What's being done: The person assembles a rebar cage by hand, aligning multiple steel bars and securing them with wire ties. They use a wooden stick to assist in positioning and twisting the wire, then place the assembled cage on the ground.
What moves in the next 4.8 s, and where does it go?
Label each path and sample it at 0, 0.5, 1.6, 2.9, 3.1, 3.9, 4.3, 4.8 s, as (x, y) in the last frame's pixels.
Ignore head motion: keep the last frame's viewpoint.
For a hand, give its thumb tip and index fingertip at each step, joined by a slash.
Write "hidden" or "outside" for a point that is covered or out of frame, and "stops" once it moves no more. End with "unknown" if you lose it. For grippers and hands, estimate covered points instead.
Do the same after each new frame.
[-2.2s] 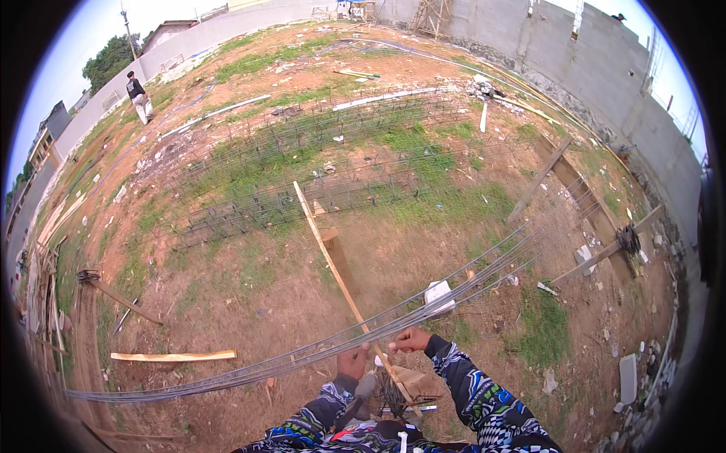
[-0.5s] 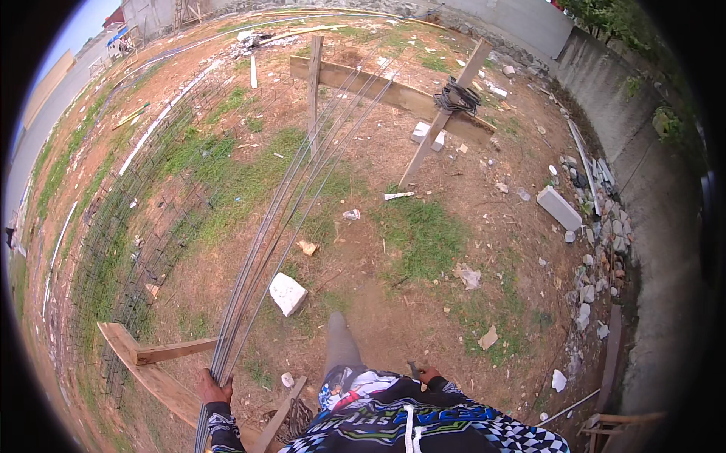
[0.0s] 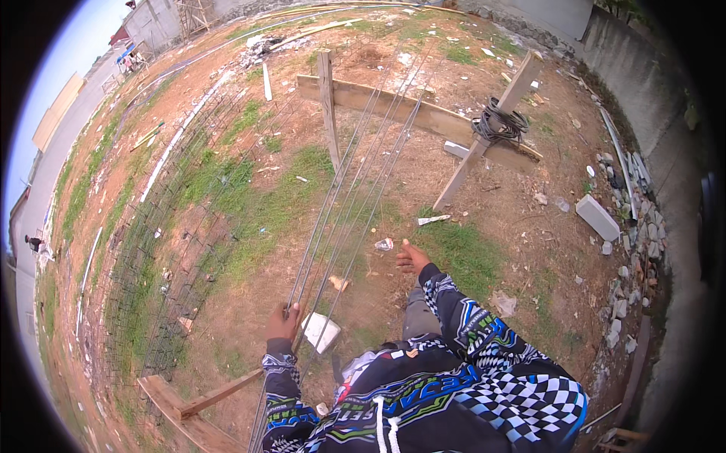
bundle of long steel rebars: (304, 300) (369, 175) (380, 148) (402, 119) (401, 119) (377, 154) (373, 157) (348, 203)
single long steel rebar: hidden hidden hidden hidden hidden hidden (386, 155) (371, 244)
left hand: (298, 307)/(287, 307) (349, 150)/(348, 162) (372, 163)/(375, 179) (385, 169)/(390, 181) (386, 160)/(389, 175) (375, 159)/(368, 175) (381, 161)/(364, 173) (395, 146)/(378, 142)
right hand: (404, 240)/(402, 247) (403, 129)/(396, 139) (386, 126)/(375, 133) (413, 82)/(407, 84) (412, 82)/(407, 84) (410, 84)/(409, 93) (393, 124)/(392, 130) (412, 128)/(411, 133)

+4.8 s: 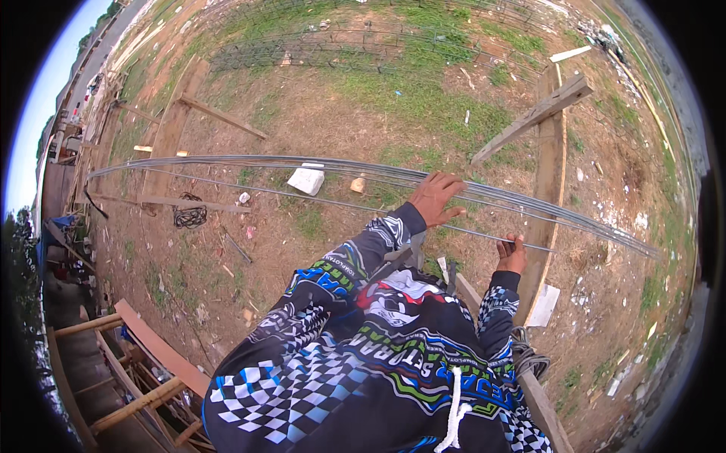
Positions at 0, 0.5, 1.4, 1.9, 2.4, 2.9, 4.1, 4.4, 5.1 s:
bundle of long steel rebars: (363, 169) (107, 185) stops
single long steel rebar: (357, 207) (318, 187) hidden hidden hidden hidden hidden hidden hidden
left hand: (462, 214)/(464, 188) (325, 294)/(321, 294) (254, 331)/(258, 332) (278, 307)/(285, 302) (220, 331)/(225, 330) (153, 326)/(156, 327) (105, 269)/(107, 272) (117, 274)/(118, 276) (101, 249)/(102, 249)
right hand: (521, 236)/(516, 236) (496, 214)/(486, 206) (128, 355)/(126, 354) (94, 339)/(92, 338) (139, 297)/(141, 294) (154, 249)/(163, 255) (122, 230)/(125, 229) (117, 224)/(120, 222) (104, 210)/(107, 209)

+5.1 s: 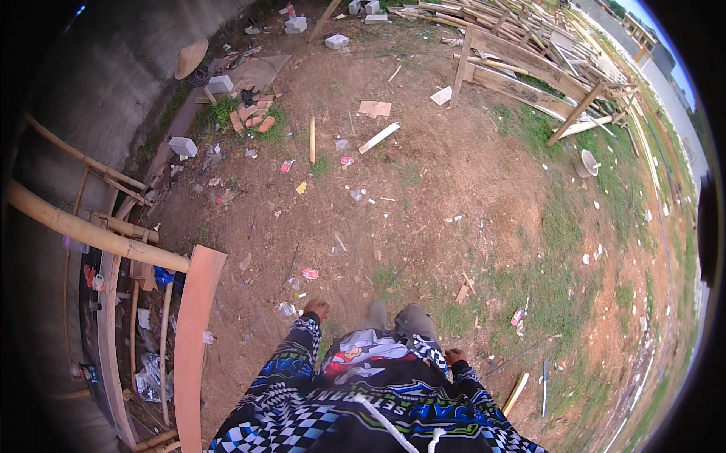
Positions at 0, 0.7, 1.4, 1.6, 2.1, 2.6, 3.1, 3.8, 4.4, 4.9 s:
left hand: (327, 305)/(327, 307) (346, 189)/(348, 198) (311, 77)/(311, 80) (316, 66)/(317, 70) (304, 52)/(306, 57) (230, 124)/(233, 128) (234, 144)/(241, 147) (226, 128)/(233, 125) (211, 134)/(217, 132) (202, 135)/(208, 135)
right hand: (444, 350)/(444, 351) (450, 130)/(450, 134) (398, 97)/(400, 100) (386, 75)/(387, 79) (353, 59)/(357, 60) (286, 86)/(289, 86) (209, 139)/(210, 139) (197, 172)/(198, 171) (203, 170)/(205, 168) (195, 170)/(198, 171)

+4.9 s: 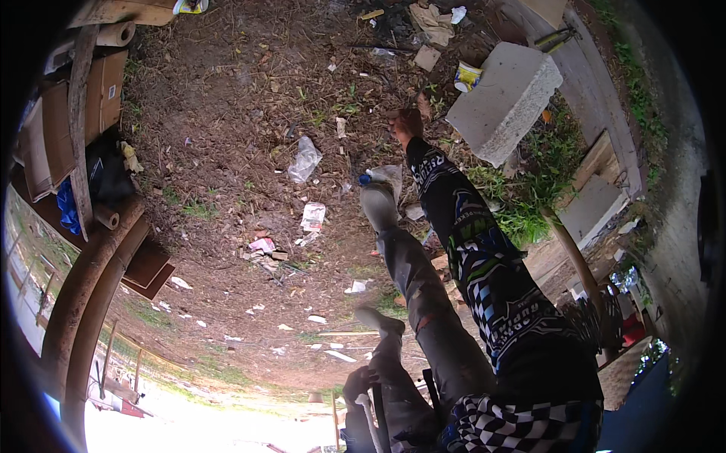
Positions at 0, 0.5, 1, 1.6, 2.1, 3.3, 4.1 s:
short thin rusty rod: (395, 108) (310, 321) (255, 151) (257, 128) hidden (227, 439) (115, 389)
pincers with yellow-green handles: (552, 41) (552, 41) (552, 41) (579, 30) hidden (169, 327) (85, 334)
left hand: (361, 373)/(364, 367) (296, 297)/(300, 273) (223, 234)/(230, 241) (223, 200)/(212, 197) (451, 150)/(419, 124) (260, 449)/(262, 445) (130, 401)/(133, 398)
right hand: (393, 109)/(392, 110) (363, 427)/(340, 397) (532, 38)/(546, 56) (560, 28)/(553, 25) (519, 418)/(527, 385) (181, 333)/(175, 313) (90, 338)/(90, 333)

